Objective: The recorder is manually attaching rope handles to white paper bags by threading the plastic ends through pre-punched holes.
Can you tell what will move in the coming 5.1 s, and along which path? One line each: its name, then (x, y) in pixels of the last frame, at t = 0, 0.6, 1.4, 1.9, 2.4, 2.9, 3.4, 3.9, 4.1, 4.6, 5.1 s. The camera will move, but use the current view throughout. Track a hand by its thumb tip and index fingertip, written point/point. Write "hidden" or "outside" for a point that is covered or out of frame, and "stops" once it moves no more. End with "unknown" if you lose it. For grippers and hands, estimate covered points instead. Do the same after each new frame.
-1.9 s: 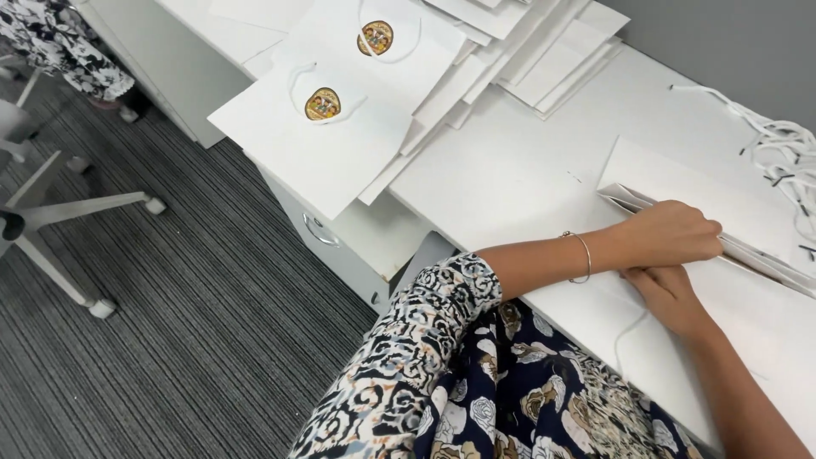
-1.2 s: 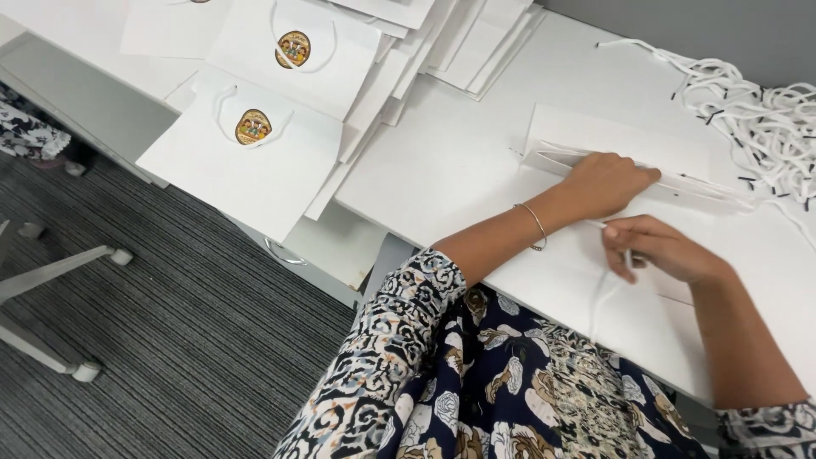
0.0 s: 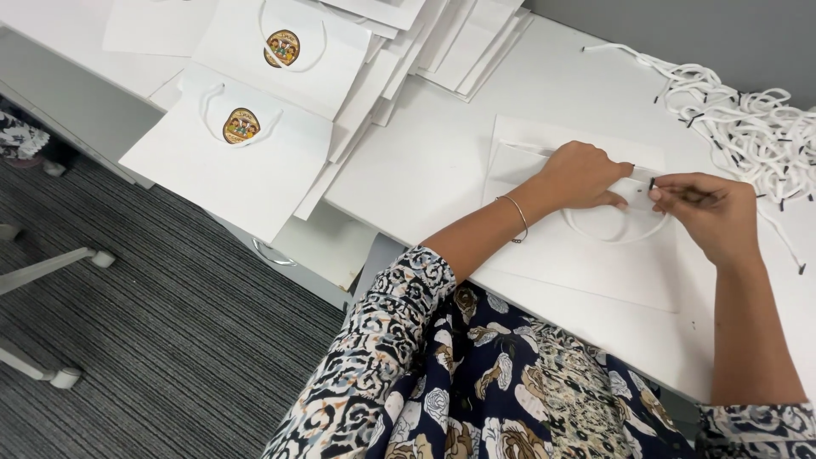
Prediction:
white paper bag with round logo: (587, 217) (586, 227) (599, 222) (590, 218) (588, 217) (586, 214) (584, 196) (595, 181) (609, 153) (655, 135) (687, 109)
white rope handle with black tips: (618, 241) (609, 243) (601, 244) (595, 240) (595, 239) (588, 261) (590, 242) (590, 250) (595, 242) (594, 196) (600, 137)
left hand: (624, 212)/(617, 175) (632, 209)/(602, 191) (617, 210)/(615, 198) (616, 209)/(599, 204) (613, 200)/(599, 197) (607, 199)/(596, 197) (600, 186)/(600, 188) (599, 199)/(619, 194) (622, 199)/(629, 188) (622, 146)/(614, 118) (617, 135)/(551, 89)
right hand: (657, 196)/(657, 185) (654, 194)/(655, 188) (645, 202)/(662, 192) (631, 210)/(634, 198) (645, 197)/(666, 205) (620, 230)/(627, 237) (741, 176)/(719, 207) (689, 185)/(675, 182) (699, 184)/(696, 166) (722, 174)/(729, 156) (724, 173)/(733, 161)

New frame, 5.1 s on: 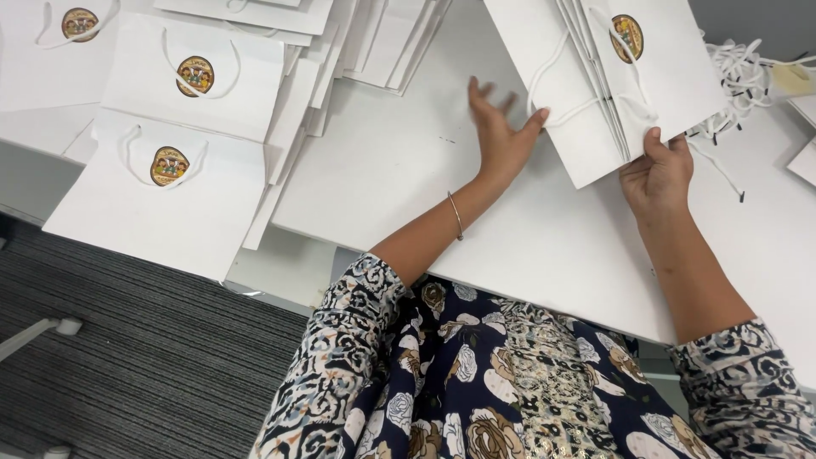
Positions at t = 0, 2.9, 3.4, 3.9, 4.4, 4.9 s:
white paper bag with round logo: hidden outside outside outside (560, 247) (556, 243)
left hand: (544, 108)/(473, 76) (586, 265)/(597, 219) (587, 266)/(598, 220) (604, 208)/(603, 142) (546, 243)/(541, 154) (527, 245)/(510, 175)
right hand: (651, 126)/(657, 112) outside outside outside (590, 194)/(593, 180) (620, 162)/(608, 145)

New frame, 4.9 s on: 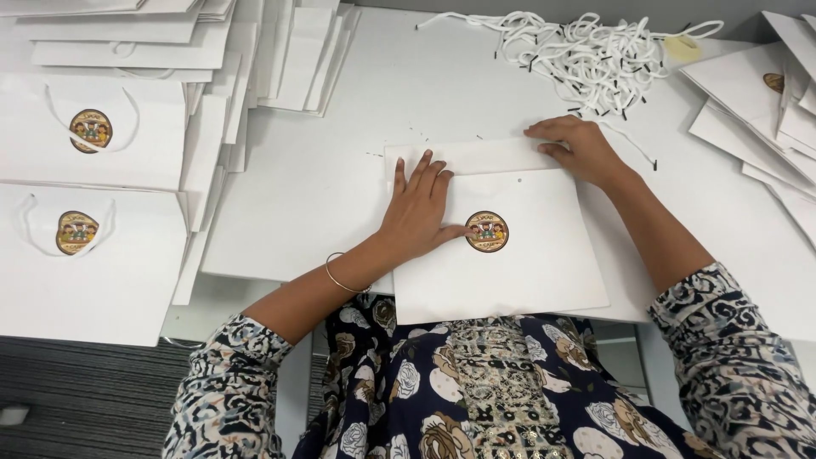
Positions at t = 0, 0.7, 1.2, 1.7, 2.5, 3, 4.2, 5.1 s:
white paper bag with round logo: (497, 232) (499, 235) (506, 217) stops
white rope handle with black tips: (612, 128) (604, 122) (553, 193) (560, 213) (552, 202) (555, 206) (544, 207) (542, 210)
left hand: (471, 238)/(445, 175) (475, 237)/(453, 174) (485, 212)/(466, 161) (460, 181)/(461, 157) (440, 156)/(447, 162) (438, 158)/(444, 165) (455, 180)/(448, 171) (457, 177)/(450, 175)
right hand: (543, 147)/(529, 133) (604, 130)/(605, 128) (526, 203)/(519, 189) (486, 231)/(485, 222) (468, 173)/(467, 166) (465, 175)/(481, 159) (467, 180)/(477, 166) (470, 170)/(468, 161)

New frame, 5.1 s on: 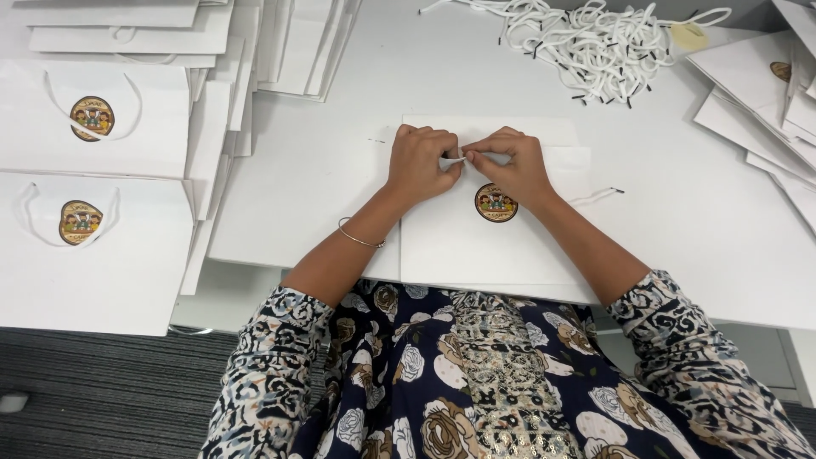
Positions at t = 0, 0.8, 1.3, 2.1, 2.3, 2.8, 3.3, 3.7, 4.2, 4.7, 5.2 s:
white rope handle with black tips: (542, 198) (530, 189) (520, 150) (481, 239) (466, 223) (451, 220) (453, 228) (477, 202) stops
left hand: (456, 165)/(448, 163) (456, 165)/(448, 154) (470, 188)/(490, 126) (480, 260)/(477, 201) (471, 242)/(476, 180) (488, 170)/(488, 164) (504, 156)/(495, 139) (520, 186)/(504, 136) (517, 181)/(507, 141) (505, 163)/(508, 152) (501, 162)/(507, 158)
right hand: (469, 158)/(467, 149) (475, 181)/(479, 179) (526, 119)/(524, 137) (579, 104)/(575, 121) (531, 158)/(531, 155) (485, 259)/(471, 245) (476, 268)/(473, 257) (531, 167)/(530, 161) (538, 154)/(538, 146) (533, 152)/(547, 141) (526, 159)/(526, 146)

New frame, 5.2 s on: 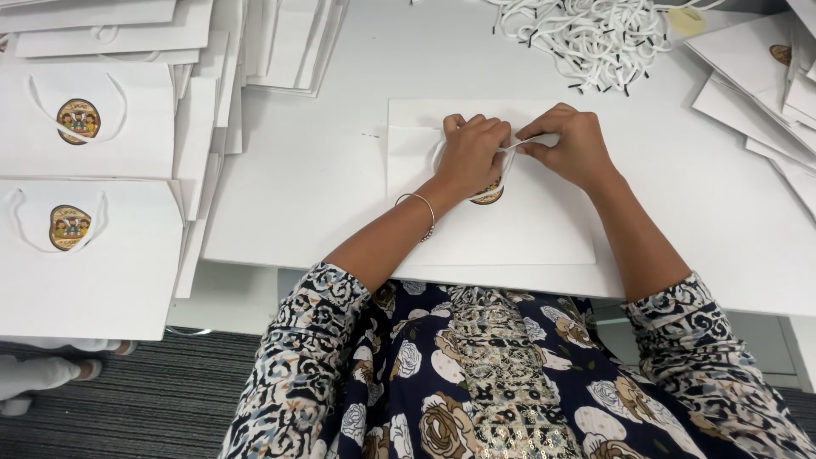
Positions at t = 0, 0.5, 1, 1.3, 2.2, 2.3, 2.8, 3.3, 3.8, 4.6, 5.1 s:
white rope handle with black tips: (478, 195) (478, 194) (478, 195) (485, 202) (485, 189) (485, 184) (484, 186) (481, 185) (496, 194) (513, 207) (513, 207)
tangled pile of white ropes: (589, 36) (589, 36) (589, 36) (589, 36) (589, 36) (589, 36) (589, 36) (589, 36) (589, 36) (584, 36) (602, 80)
left hand: (496, 154)/(502, 149) (496, 152)/(500, 147) (494, 153)/(499, 146) (497, 152)/(498, 144) (493, 144)/(506, 140) (482, 136)/(498, 119) (463, 137)/(465, 134) (458, 136)/(458, 135) (454, 137)/(443, 140) (436, 155)/(442, 144) (437, 153)/(443, 143)
right hand: (521, 150)/(521, 137) (515, 158)/(539, 146) (515, 151)/(531, 149) (526, 158)/(532, 157) (526, 156)/(531, 142) (531, 158)/(533, 147) (526, 161)/(530, 143) (509, 187)/(479, 142) (509, 191)/(472, 153) (597, 96)/(591, 84) (674, 109)/(674, 103)

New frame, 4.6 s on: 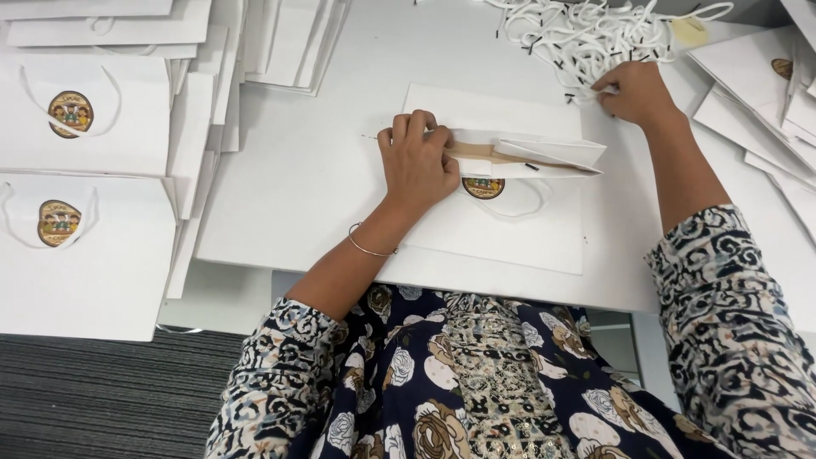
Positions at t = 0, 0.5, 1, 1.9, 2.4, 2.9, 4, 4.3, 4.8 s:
white rope handle with black tips: hidden hidden hidden (709, 96) (735, 41) (636, 85) (504, 116) (491, 115) (480, 115)
tangled pile of white ropes: (593, 41) (610, 87) (608, 89) (645, 135) stops
right hand: (604, 101)/(599, 90) (683, 118)/(682, 111) (611, 98)/(646, 44) (726, 87)/(738, 69) (808, 25)/(786, 35) (640, 80)/(641, 70) (511, 117)/(510, 98) (480, 128)/(490, 115) (478, 118)/(478, 111)

